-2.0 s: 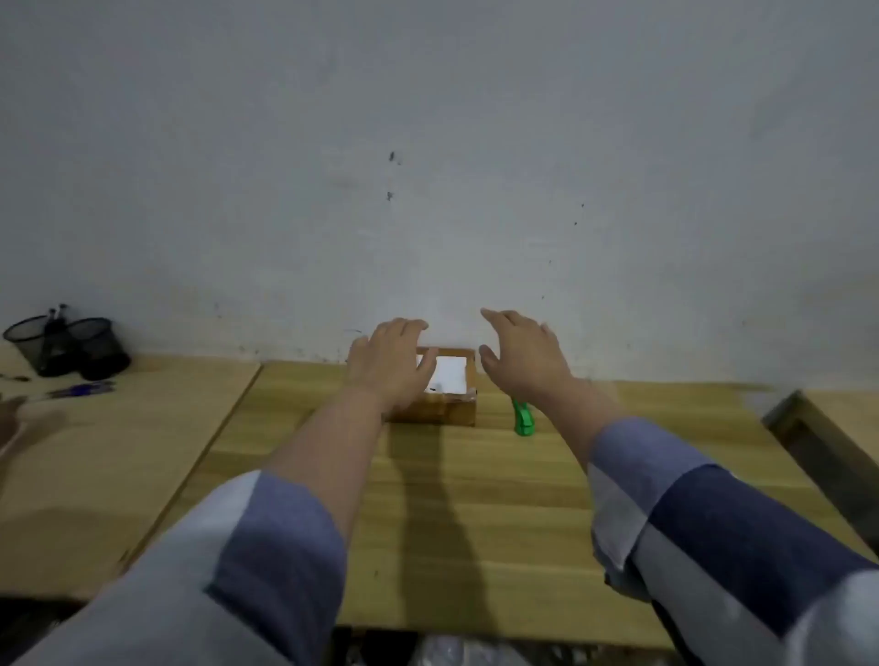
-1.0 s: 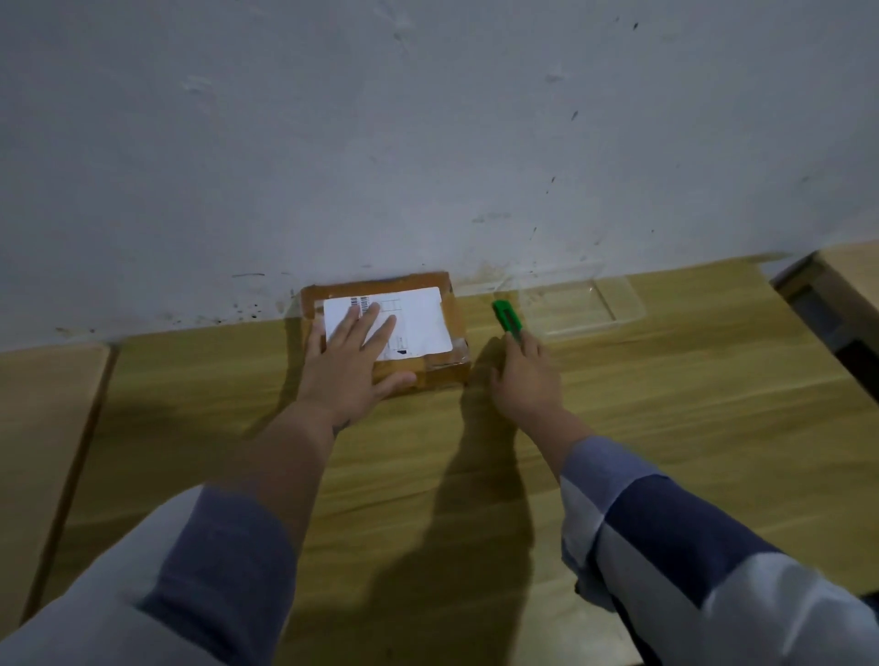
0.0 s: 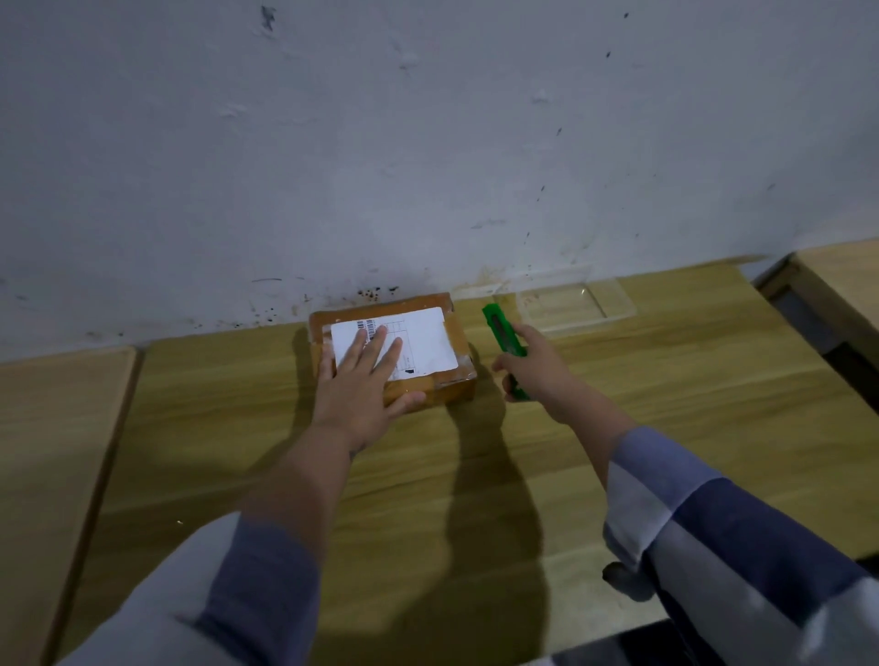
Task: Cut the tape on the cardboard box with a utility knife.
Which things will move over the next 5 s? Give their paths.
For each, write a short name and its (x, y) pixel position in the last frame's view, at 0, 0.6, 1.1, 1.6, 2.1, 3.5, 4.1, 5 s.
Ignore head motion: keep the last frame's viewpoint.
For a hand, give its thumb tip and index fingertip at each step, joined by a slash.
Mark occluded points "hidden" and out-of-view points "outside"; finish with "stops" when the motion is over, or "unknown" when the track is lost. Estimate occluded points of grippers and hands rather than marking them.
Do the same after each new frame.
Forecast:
brown cardboard box with white label: (393, 352) (393, 352) (393, 352) (393, 352) (393, 352) (401, 388) (431, 383) (438, 362)
green utility knife: (507, 347) (482, 347) (481, 349) (474, 345) (470, 344) (501, 373) (503, 323) (505, 351)
left hand: (423, 390)/(398, 333) (422, 403)/(397, 343) (422, 403)/(395, 344) (422, 402)/(396, 344) (421, 401)/(394, 343) (456, 433)/(408, 370) (454, 444)/(435, 361) (490, 419)/(439, 350)
right hand: (500, 363)/(510, 320) (489, 364)/(485, 320) (483, 369)/(487, 323) (474, 364)/(478, 319) (488, 367)/(473, 326) (481, 394)/(508, 359) (492, 350)/(502, 305) (508, 368)/(505, 340)

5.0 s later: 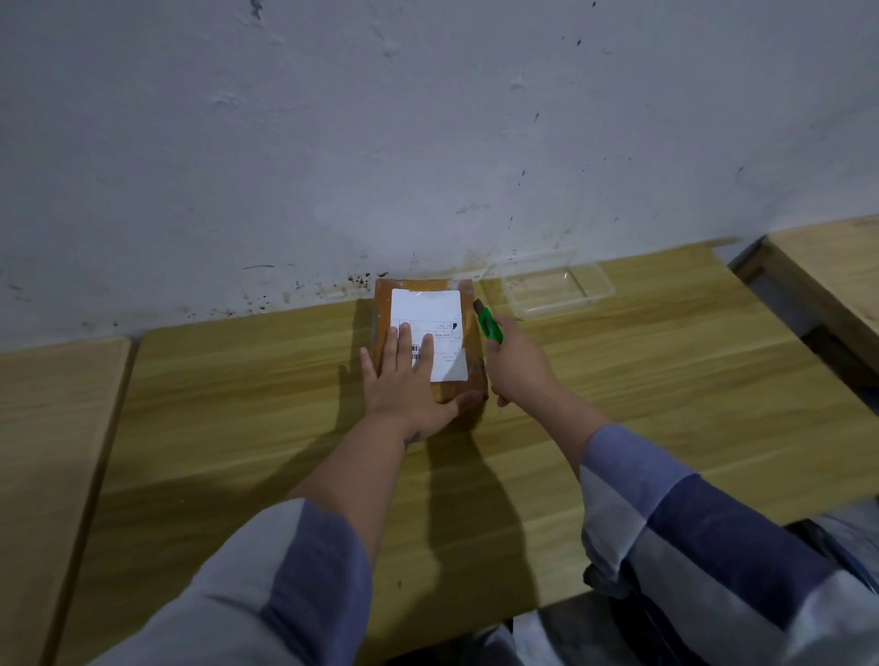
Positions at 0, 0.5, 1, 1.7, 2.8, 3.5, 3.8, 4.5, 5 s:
green utility knife: (492, 330) (481, 343) (488, 398) (513, 346) (523, 409) (500, 407) (492, 407) (454, 446) (462, 464)
left hand: (477, 391)/(428, 329) (452, 393)/(427, 328) (473, 394)/(425, 331) (441, 406)/(423, 341) (447, 403)/(433, 336) (437, 411)/(431, 341) stops
right hand: (494, 342)/(490, 317) (482, 372)/(484, 328) (495, 423)/(492, 371) (494, 376)/(523, 318) (524, 411)/(535, 379) (499, 407)/(511, 378) (490, 406)/(504, 376) (452, 449)/(466, 414) (467, 463)/(478, 426)

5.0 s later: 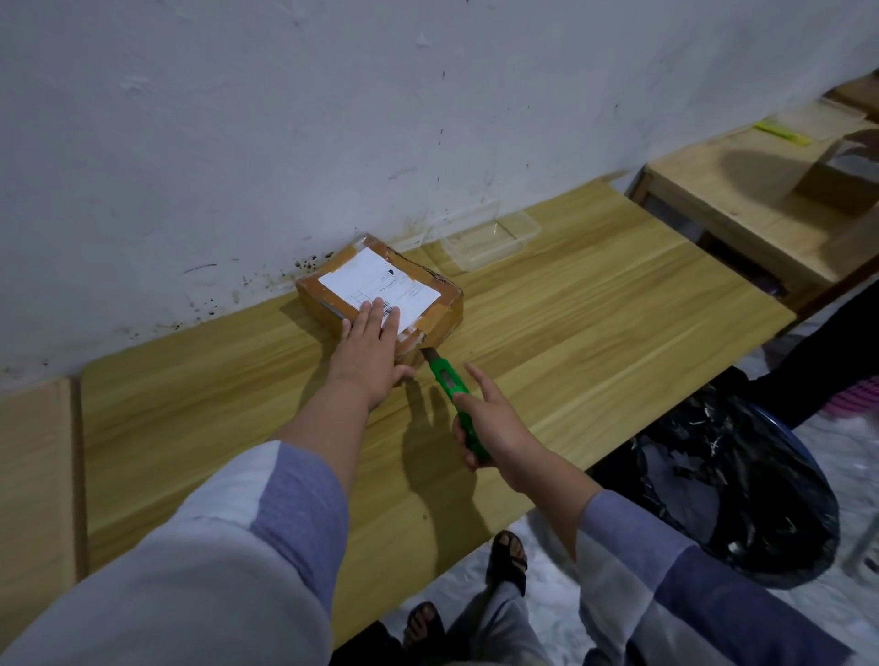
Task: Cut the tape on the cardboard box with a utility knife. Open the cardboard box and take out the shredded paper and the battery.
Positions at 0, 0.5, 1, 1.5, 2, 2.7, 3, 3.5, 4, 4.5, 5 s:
brown cardboard box with white label: (380, 295) (380, 298) (380, 290) (382, 293) (384, 290) (386, 313) (370, 317) (362, 341) stops
green utility knife: (455, 393) (493, 360) (511, 336) (463, 289) (459, 280) stops
left hand: (414, 362)/(392, 300) (423, 346)/(389, 302) (440, 323)/(404, 284) (440, 324)/(403, 286) (443, 321)/(404, 286) (428, 359)/(405, 301) (395, 332)/(377, 312) (354, 371)/(344, 340) (355, 388)/(282, 350) (354, 386)/(278, 354) (344, 381)/(279, 358)
right hand: (459, 391)/(459, 360) (491, 361)/(485, 357) (512, 335)/(501, 335) (460, 296)/(466, 281) (458, 283)/(463, 274) (394, 250)/(389, 251) (424, 277)/(416, 268) (429, 342)/(436, 313) (372, 377)/(356, 355) (368, 349)/(357, 354) (359, 377)/(327, 368)

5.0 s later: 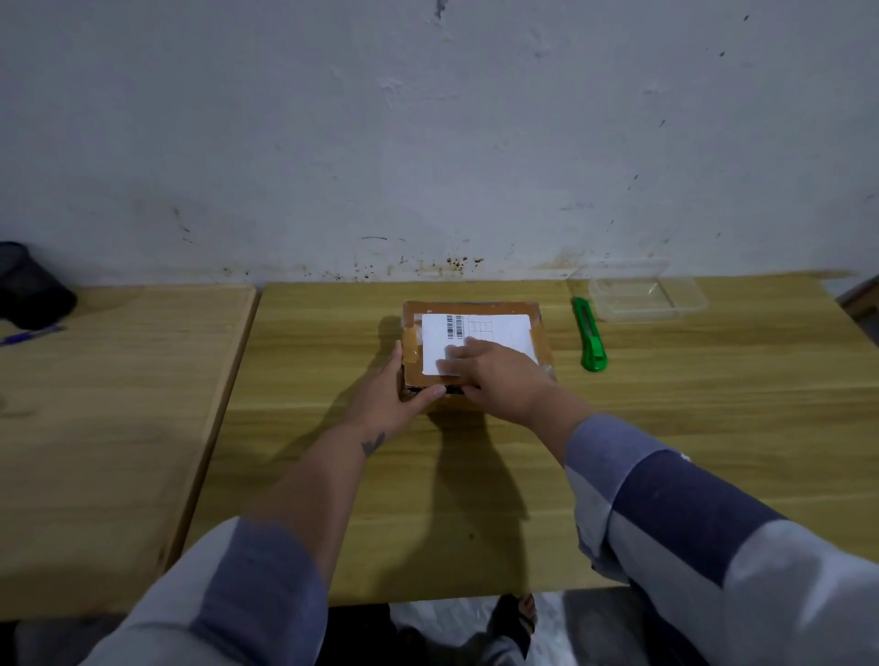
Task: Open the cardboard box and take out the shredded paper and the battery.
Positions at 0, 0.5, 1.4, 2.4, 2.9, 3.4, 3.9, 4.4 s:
brown cardboard box with white label: (475, 352) (479, 354) (479, 359) (483, 337) (485, 322) stops
left hand: (451, 379)/(405, 336) (423, 344)/(410, 362) (398, 349)/(413, 351) (434, 263)/(406, 230) (449, 277)/(429, 225) (468, 305)/(458, 271) (473, 393)/(466, 316) (481, 383)/(476, 333)
right hand: (464, 381)/(440, 361) (467, 382)/(441, 361) (478, 366)/(450, 352) (512, 262)/(503, 230) (527, 262)/(521, 221) (527, 291)/(514, 265) (489, 377)/(491, 317) (484, 367)/(488, 317)

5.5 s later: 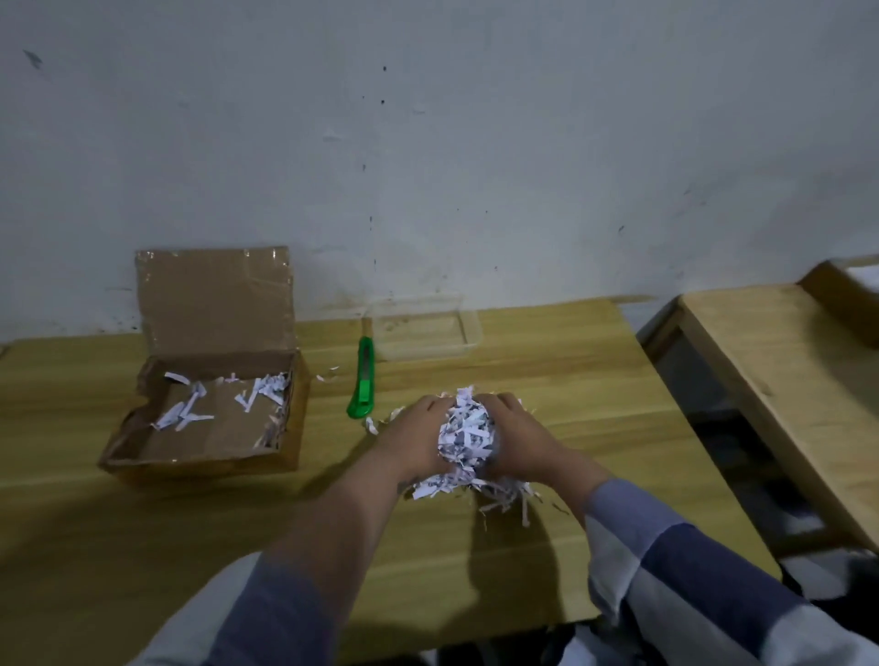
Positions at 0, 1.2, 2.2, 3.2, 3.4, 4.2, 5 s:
mint green battery pack with red card edge: hidden (453, 413) (464, 367) (542, 355) (567, 372) stops
left hand: (459, 470)/(452, 395) (466, 454)/(434, 417) (474, 388)/(454, 373) (494, 405)/(498, 399) (499, 420)/(498, 402) (464, 434)/(465, 418) (439, 462)/(437, 418)
right hand: (478, 473)/(475, 396) (450, 408)/(464, 405) (476, 347)/(472, 345) (552, 340)/(551, 337) (576, 354)/(577, 356) (491, 407)/(479, 406) (466, 425)/(473, 412)

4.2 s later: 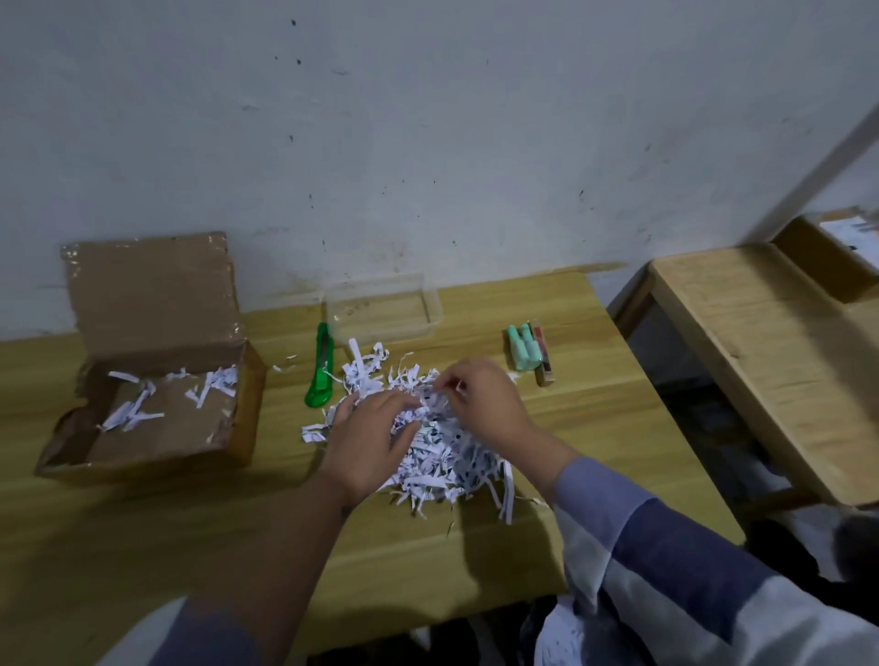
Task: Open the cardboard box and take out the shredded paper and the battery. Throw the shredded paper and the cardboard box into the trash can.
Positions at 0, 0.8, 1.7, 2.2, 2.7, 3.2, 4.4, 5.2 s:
bunch of white shredded paper: (419, 439) (419, 439) (419, 439) (419, 439) (419, 439) (413, 436) (690, 582) outside
mint green battery pack: hidden (432, 407) (468, 354) (571, 367) (563, 357) (562, 370) stops
left hand: (419, 417)/(421, 400) (396, 446)/(394, 401) (471, 384)/(459, 359) (474, 418)/(468, 385) (456, 395)/(452, 375) (420, 416)/(404, 369) (665, 621)/(661, 520) outside
right hand: (445, 387)/(434, 387) (419, 407)/(428, 393) (475, 345)/(479, 329) (578, 349)/(583, 341) (550, 343)/(558, 335) (433, 479)/(439, 378) (721, 629)/(726, 556) outside

